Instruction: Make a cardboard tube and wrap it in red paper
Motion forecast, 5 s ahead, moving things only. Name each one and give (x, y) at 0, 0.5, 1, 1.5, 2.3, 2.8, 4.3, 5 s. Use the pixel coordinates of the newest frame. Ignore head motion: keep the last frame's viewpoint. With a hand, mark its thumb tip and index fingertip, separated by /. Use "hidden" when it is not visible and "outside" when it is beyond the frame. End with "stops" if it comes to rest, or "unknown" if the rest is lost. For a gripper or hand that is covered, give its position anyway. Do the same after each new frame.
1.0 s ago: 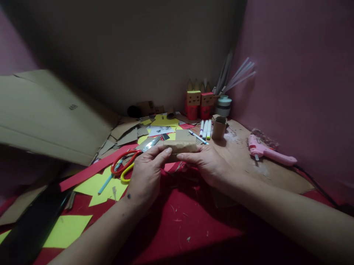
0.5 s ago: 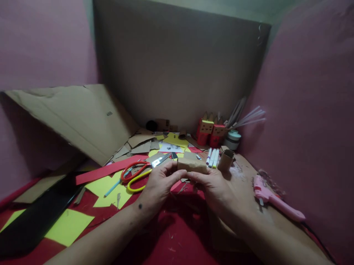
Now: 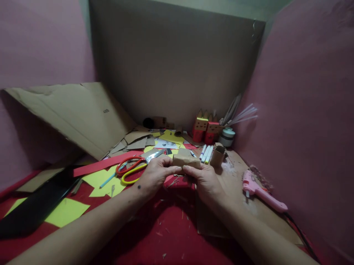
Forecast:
left hand: (183, 167)/(186, 164) (189, 163)/(192, 158) (189, 163)/(191, 157) (184, 159)/(185, 160) (184, 159)/(187, 160) (184, 163)/(186, 160) (183, 157)/(185, 163) (183, 160)/(184, 162)
right hand: (183, 169)/(181, 164) (188, 163)/(184, 162) (188, 163)/(184, 161) (187, 164)/(184, 160) (188, 165)/(186, 164) (189, 161)/(186, 160) (188, 164)/(186, 157) (189, 161)/(185, 159)

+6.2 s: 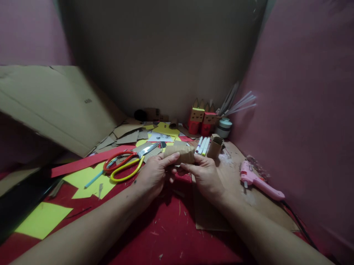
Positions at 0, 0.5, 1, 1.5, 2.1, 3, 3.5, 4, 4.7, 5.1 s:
brown cardboard tube: (179, 155) (179, 155) (176, 157) (179, 156) (183, 151) (181, 150) (182, 147) (183, 154) (183, 163) (180, 168)
left hand: (182, 155)/(182, 155) (182, 155)/(181, 159) (182, 155)/(179, 160) (184, 157)/(186, 155) (180, 155)/(183, 154) (182, 157)/(185, 154) (178, 155)/(180, 154) (181, 166)/(186, 171) (191, 174)/(187, 167) (178, 159)/(178, 158)
right hand: (179, 165)/(179, 159) (179, 165)/(179, 157) (178, 166)/(178, 169) (179, 164)/(178, 159) (183, 159)/(182, 154) (184, 159)/(181, 155) (186, 156)/(184, 150) (185, 165)/(189, 136) (180, 169)/(180, 159) (181, 173)/(178, 160)

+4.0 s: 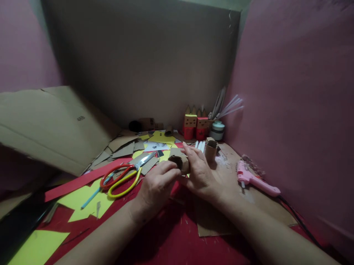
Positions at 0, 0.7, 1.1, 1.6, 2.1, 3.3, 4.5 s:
brown cardboard tube: (179, 162) (180, 170) (178, 176) (175, 176) (179, 170) (183, 166) (185, 165)
left hand: (178, 174)/(184, 178) (188, 181)/(184, 174) (175, 167)/(175, 166) (171, 169)/(170, 176) (174, 160)/(171, 160) (170, 160)/(176, 159) (177, 174)/(181, 169)
right hand: (182, 172)/(183, 144) (177, 177)/(177, 166) (179, 181)/(174, 168) (176, 183)/(174, 166) (179, 182)/(177, 167) (173, 180)/(181, 151) (187, 157)/(180, 156)

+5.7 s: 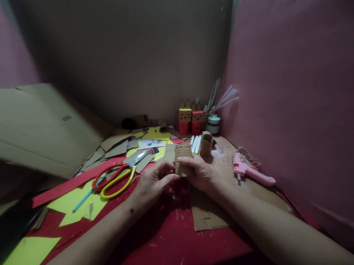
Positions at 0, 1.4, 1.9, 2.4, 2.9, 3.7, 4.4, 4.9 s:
brown cardboard tube: (184, 160) (171, 154) (171, 157) (176, 156) (178, 153) (177, 151) (178, 152) (180, 152)
red and yellow scissors: (122, 174) (122, 174) (122, 174) (122, 174) (115, 168) (148, 176) (148, 177) (150, 179)
left hand: (179, 173)/(176, 173) (164, 159)/(163, 167) (167, 166)/(172, 166) (141, 161)/(144, 155) (123, 169)/(121, 161) (145, 185)/(151, 161) (145, 189)/(151, 168) (145, 190)/(151, 166)
right hand: (178, 160)/(179, 155) (175, 160)/(172, 158) (179, 158)/(175, 157) (181, 159)/(182, 155) (185, 154)/(183, 153) (186, 154)/(188, 155) (184, 155)/(187, 152) (182, 155)/(185, 149)

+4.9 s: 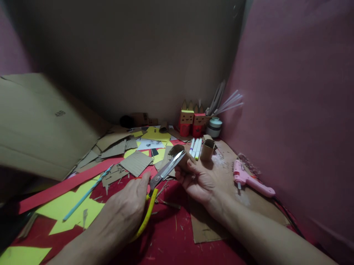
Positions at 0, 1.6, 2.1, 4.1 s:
brown cardboard tube: (183, 158) (177, 165) (161, 193) (214, 164)
red and yellow scissors: (150, 188) hidden (125, 179) (96, 163)
right hand: (184, 163)/(187, 156) (188, 165)/(182, 164) (170, 191)/(157, 196) (180, 158)/(174, 154)

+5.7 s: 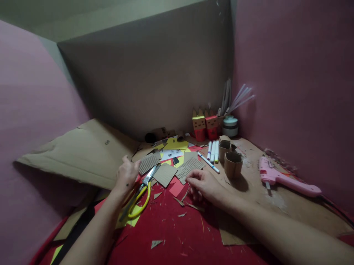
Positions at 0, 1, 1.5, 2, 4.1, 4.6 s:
square cardboard piece: (189, 170) (181, 148) (152, 147) (155, 155) stops
left hand: (142, 160)/(138, 158) (179, 143)/(178, 144) (148, 139)/(145, 138) (189, 149)/(186, 147) (191, 185)/(193, 185) (191, 184)/(193, 184)
right hand: (186, 181)/(187, 183) (182, 208)/(185, 210) stops

